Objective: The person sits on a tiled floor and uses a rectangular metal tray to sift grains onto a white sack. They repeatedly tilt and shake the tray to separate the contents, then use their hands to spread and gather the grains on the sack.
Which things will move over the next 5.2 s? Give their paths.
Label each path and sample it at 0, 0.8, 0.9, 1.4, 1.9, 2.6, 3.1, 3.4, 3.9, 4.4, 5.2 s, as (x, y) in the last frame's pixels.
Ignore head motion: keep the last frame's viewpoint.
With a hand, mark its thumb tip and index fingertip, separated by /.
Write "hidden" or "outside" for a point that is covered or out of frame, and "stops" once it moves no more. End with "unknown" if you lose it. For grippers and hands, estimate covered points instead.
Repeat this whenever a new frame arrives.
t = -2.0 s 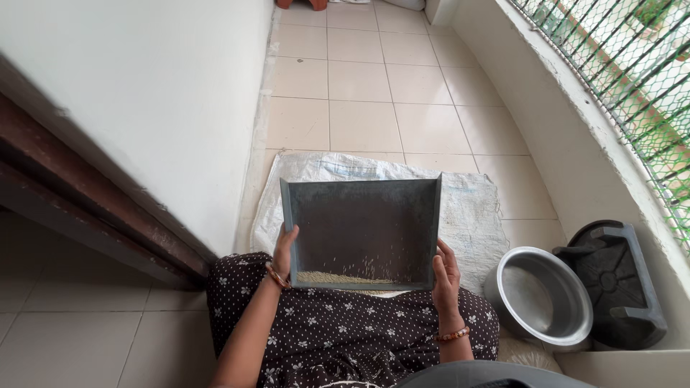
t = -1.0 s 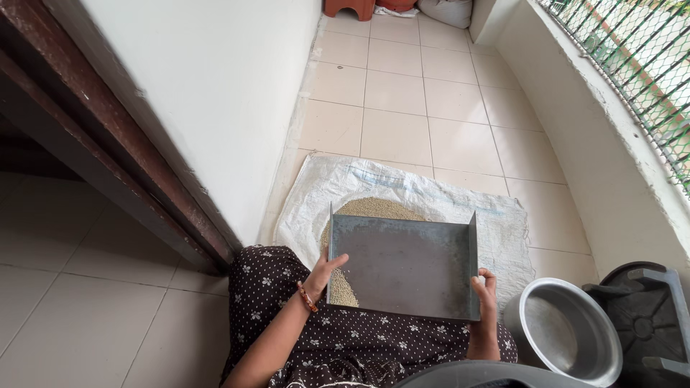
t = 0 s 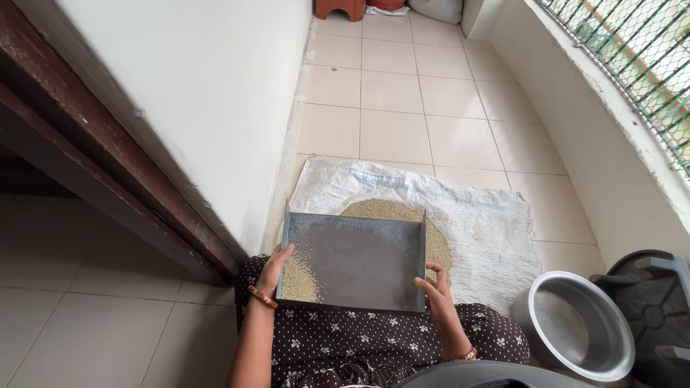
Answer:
rectangular metal tray: (354, 262) (386, 280) (386, 280) (384, 284) (384, 288) (389, 273) (390, 256) (388, 262) (401, 268) (389, 269) (391, 279)
left hand: (292, 245)/(300, 243) (340, 256)/(331, 250) (340, 255)/(332, 248) (339, 257)/(329, 253) (338, 267)/(329, 257) (336, 266)/(327, 245) (329, 254)/(326, 237) (329, 247)/(341, 246) (345, 248)/(342, 240) (330, 249)/(326, 246) (340, 255)/(332, 247)
right hand: (423, 279)/(428, 266) (450, 291)/(444, 289) (450, 292)/(444, 290) (449, 293)/(446, 290) (453, 295)/(451, 289) (461, 292)/(462, 281) (469, 274)/(469, 259) (467, 278)/(466, 260) (471, 272)/(453, 273) (458, 278)/(454, 277) (447, 287)/(448, 293)

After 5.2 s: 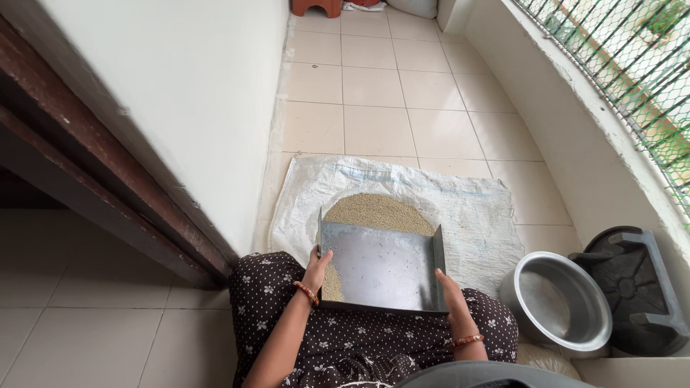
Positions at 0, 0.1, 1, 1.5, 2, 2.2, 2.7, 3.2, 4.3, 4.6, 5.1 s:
rectangular metal tray: (382, 267) (382, 271) (381, 274) (380, 276) (379, 280) (382, 267) (381, 275) (377, 241) (383, 243) (385, 252) (397, 259)
left hand: (330, 248)/(321, 242) (333, 251)/(323, 245) (335, 253)/(322, 248) (333, 257)/(323, 248) (333, 260)/(322, 251) (330, 258)/(319, 243) (332, 266)/(319, 251) (315, 241)/(317, 228) (318, 230)/(326, 228) (319, 232)/(327, 233) (333, 247)/(331, 243)
right hand: (436, 270)/(438, 275) (439, 274)/(439, 279) (445, 277)/(444, 283) (445, 277)/(444, 282) (443, 277)/(441, 281) (451, 274)/(450, 272) (450, 276)/(445, 270) (451, 261)/(452, 240) (467, 251)/(462, 244) (458, 252)/(462, 247) (464, 254)/(464, 246)

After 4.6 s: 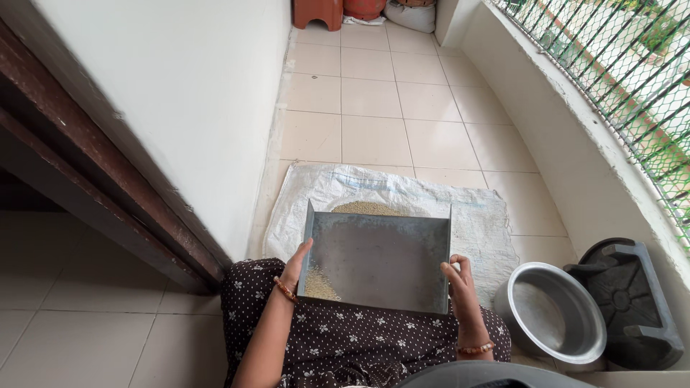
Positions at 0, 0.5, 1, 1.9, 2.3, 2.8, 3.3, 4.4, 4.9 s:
rectangular metal tray: (376, 262) (388, 269) (376, 267) (374, 283) (370, 286) (369, 287) (357, 251) (374, 260) (370, 260)
left hand: (311, 241)/(320, 242) (324, 256)/(323, 253) (321, 253)/(312, 248) (327, 261)/(317, 255) (322, 265)/(315, 262) (321, 269)/(313, 263) (288, 235)/(296, 234) (305, 241)/(320, 244) (300, 237)/(316, 242)
right hand: (448, 264)/(453, 259) (454, 266)/(454, 258) (436, 267)/(436, 261) (441, 288)/(440, 285) (438, 285)/(437, 282) (437, 285)/(435, 281) (425, 271)/(429, 254) (435, 257)/(441, 244) (436, 263)/(442, 252)

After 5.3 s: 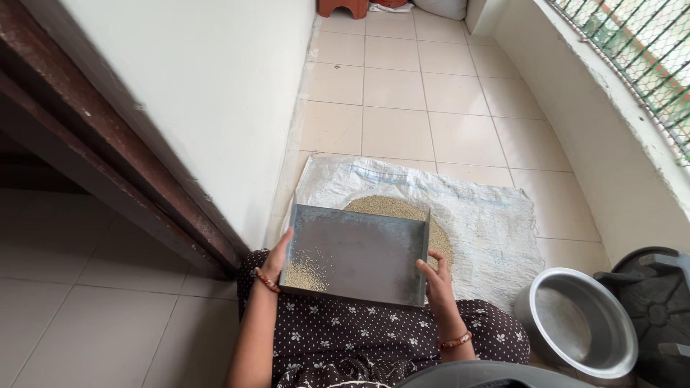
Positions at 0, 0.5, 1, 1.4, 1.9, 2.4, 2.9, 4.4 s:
rectangular metal tray: (357, 254) (387, 276) (386, 279) (383, 273) (378, 267) (384, 255) (396, 259) (400, 260)
left hand: (290, 229)/(296, 227) (334, 247)/(328, 248) (334, 249)/(326, 251) (329, 256)/(323, 252) (323, 252)/(319, 241) (326, 243)/(329, 236) (331, 251)/(323, 236) (327, 237)/(326, 233)
right hand: (421, 265)/(428, 255) (442, 282)/(445, 277) (448, 281)/(446, 279) (456, 282)/(449, 274) (447, 280)/(445, 269) (464, 263)/(456, 252) (463, 260)/(464, 250) (466, 254)/(471, 239)

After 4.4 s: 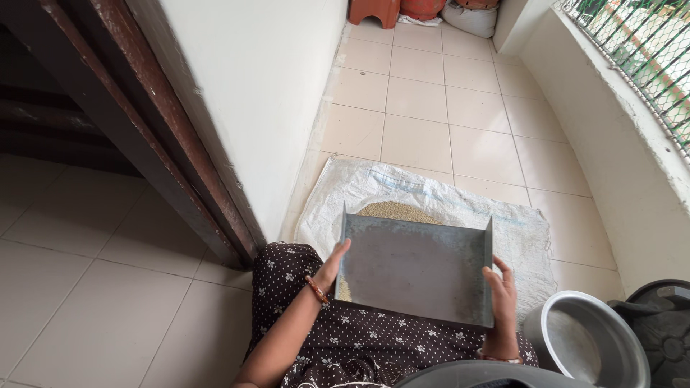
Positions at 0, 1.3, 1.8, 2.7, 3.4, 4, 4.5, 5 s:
rectangular metal tray: (415, 269) (397, 284) (393, 293) (394, 292) (392, 282) (404, 282) (391, 276) (390, 282)
left hand: (345, 239)/(343, 236) (347, 258)/(344, 256) (348, 264)/(343, 261) (345, 264)/(338, 259) (324, 243)/(333, 249) (338, 250)/(337, 251) (327, 246)/(325, 246) (336, 255)/(330, 253)
right hand: (483, 270)/(489, 256) (454, 289)/(462, 282) (456, 305)/(457, 298) (464, 304)/(463, 297) (469, 305)/(465, 296) (478, 283)/(471, 280) (457, 286)/(456, 282) (451, 289)/(448, 285)

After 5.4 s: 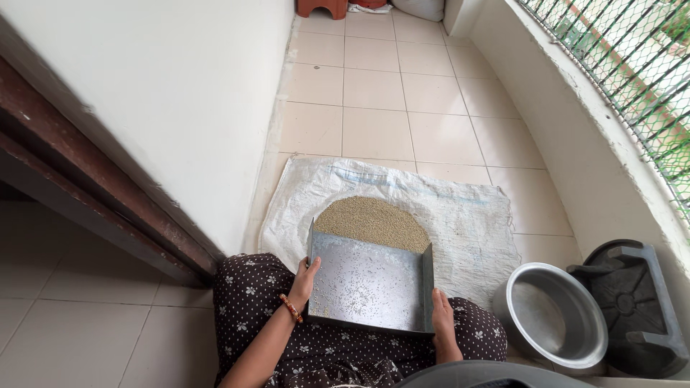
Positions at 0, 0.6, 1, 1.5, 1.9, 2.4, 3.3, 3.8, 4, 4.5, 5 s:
rectangular metal tray: (370, 282) (369, 275) (363, 289) (365, 284) (367, 255) (363, 249) (358, 282) (640, 201) outside (462, 221) (373, 271)
left hand: (318, 258)/(312, 258) (314, 255)/(311, 250) (312, 262)/(304, 262) (311, 265)/(307, 263) (287, 243)/(305, 237) (296, 248)/(311, 244) (298, 250)/(292, 238) (332, 241)/(333, 233) (341, 250)/(344, 247) (325, 244)/(331, 243) (306, 248)/(315, 237)
right hand: (437, 288)/(436, 286) (439, 291)/(437, 285) (430, 288)/(429, 285) (436, 283)/(433, 276) (442, 270)/(441, 254) (436, 260)/(439, 242) (431, 306)/(449, 270) (667, 263)/(653, 251) (689, 236)/(674, 229) (515, 268)/(533, 251) (426, 309)/(440, 286)

